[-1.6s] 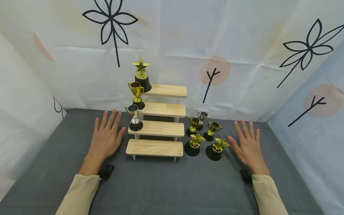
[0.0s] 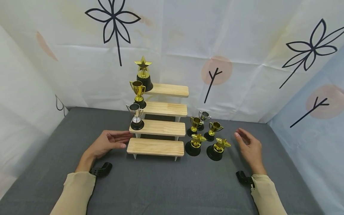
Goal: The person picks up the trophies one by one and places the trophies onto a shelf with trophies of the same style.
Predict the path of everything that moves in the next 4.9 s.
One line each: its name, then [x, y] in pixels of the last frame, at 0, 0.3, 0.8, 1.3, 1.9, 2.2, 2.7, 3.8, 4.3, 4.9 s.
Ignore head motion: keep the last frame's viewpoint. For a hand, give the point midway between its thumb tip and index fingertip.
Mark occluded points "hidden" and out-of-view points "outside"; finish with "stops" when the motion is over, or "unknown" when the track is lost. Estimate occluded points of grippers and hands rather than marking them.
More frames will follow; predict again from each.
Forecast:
gold star trophy with black base: [218, 149] [218, 149] [218, 149] [218, 149] [217, 149] [217, 149] [218, 150] [221, 146] [227, 140] [232, 138]
left hand: [127, 139] [127, 145] [128, 145] stops
right hand: [238, 132] [238, 132] [236, 131] [227, 138] [222, 144] [222, 145] [221, 146] [227, 142] [237, 134] [244, 132]

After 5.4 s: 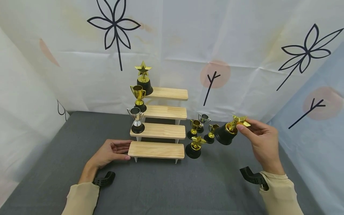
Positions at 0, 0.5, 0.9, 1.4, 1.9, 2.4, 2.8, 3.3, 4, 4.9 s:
gold star trophy with black base: [230, 130] [219, 116] [206, 105] [192, 92] [181, 87] [175, 85] [174, 85] [170, 84] [165, 83] [163, 82]
right hand: [240, 123] [226, 107] [212, 93] [196, 81] [183, 75] [176, 73] [174, 72] [170, 72] [163, 72] [161, 72]

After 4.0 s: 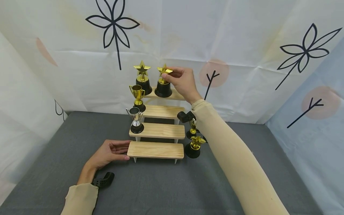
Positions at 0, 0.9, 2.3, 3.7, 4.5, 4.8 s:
right hand: [162, 71] [160, 71] [200, 91] [214, 131] [205, 136] [204, 136]

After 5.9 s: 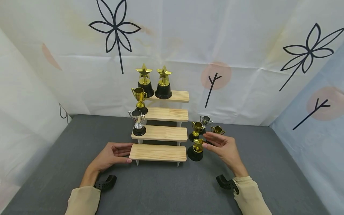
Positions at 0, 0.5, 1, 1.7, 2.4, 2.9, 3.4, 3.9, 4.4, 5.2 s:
gold star trophy with black base: [197, 149] [197, 149] [197, 149] [199, 148] [203, 144] [204, 143] [206, 139] [205, 130] [203, 122] [195, 105]
right hand: [204, 140] [202, 141] [200, 144] [203, 142] [208, 137] [210, 136] [213, 132] [213, 122] [210, 112] [199, 93]

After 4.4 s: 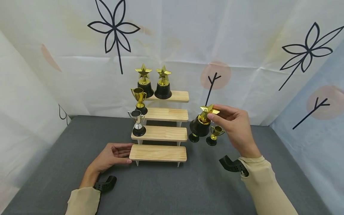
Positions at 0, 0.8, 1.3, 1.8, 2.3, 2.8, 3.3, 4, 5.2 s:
gold star trophy with black base: [203, 121] [194, 105] [190, 94] [185, 89] [183, 89] [182, 87] stops
right hand: [209, 111] [199, 93] [193, 82] [187, 77] [185, 77] [184, 75] [183, 74] [185, 75] [204, 97]

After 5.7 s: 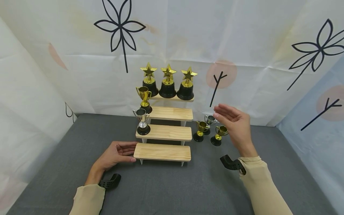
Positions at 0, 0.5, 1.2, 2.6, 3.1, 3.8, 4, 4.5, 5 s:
right hand: [216, 110] [224, 119] [229, 124] [223, 130] [222, 130] [222, 130] [223, 129] [226, 127] [224, 126]

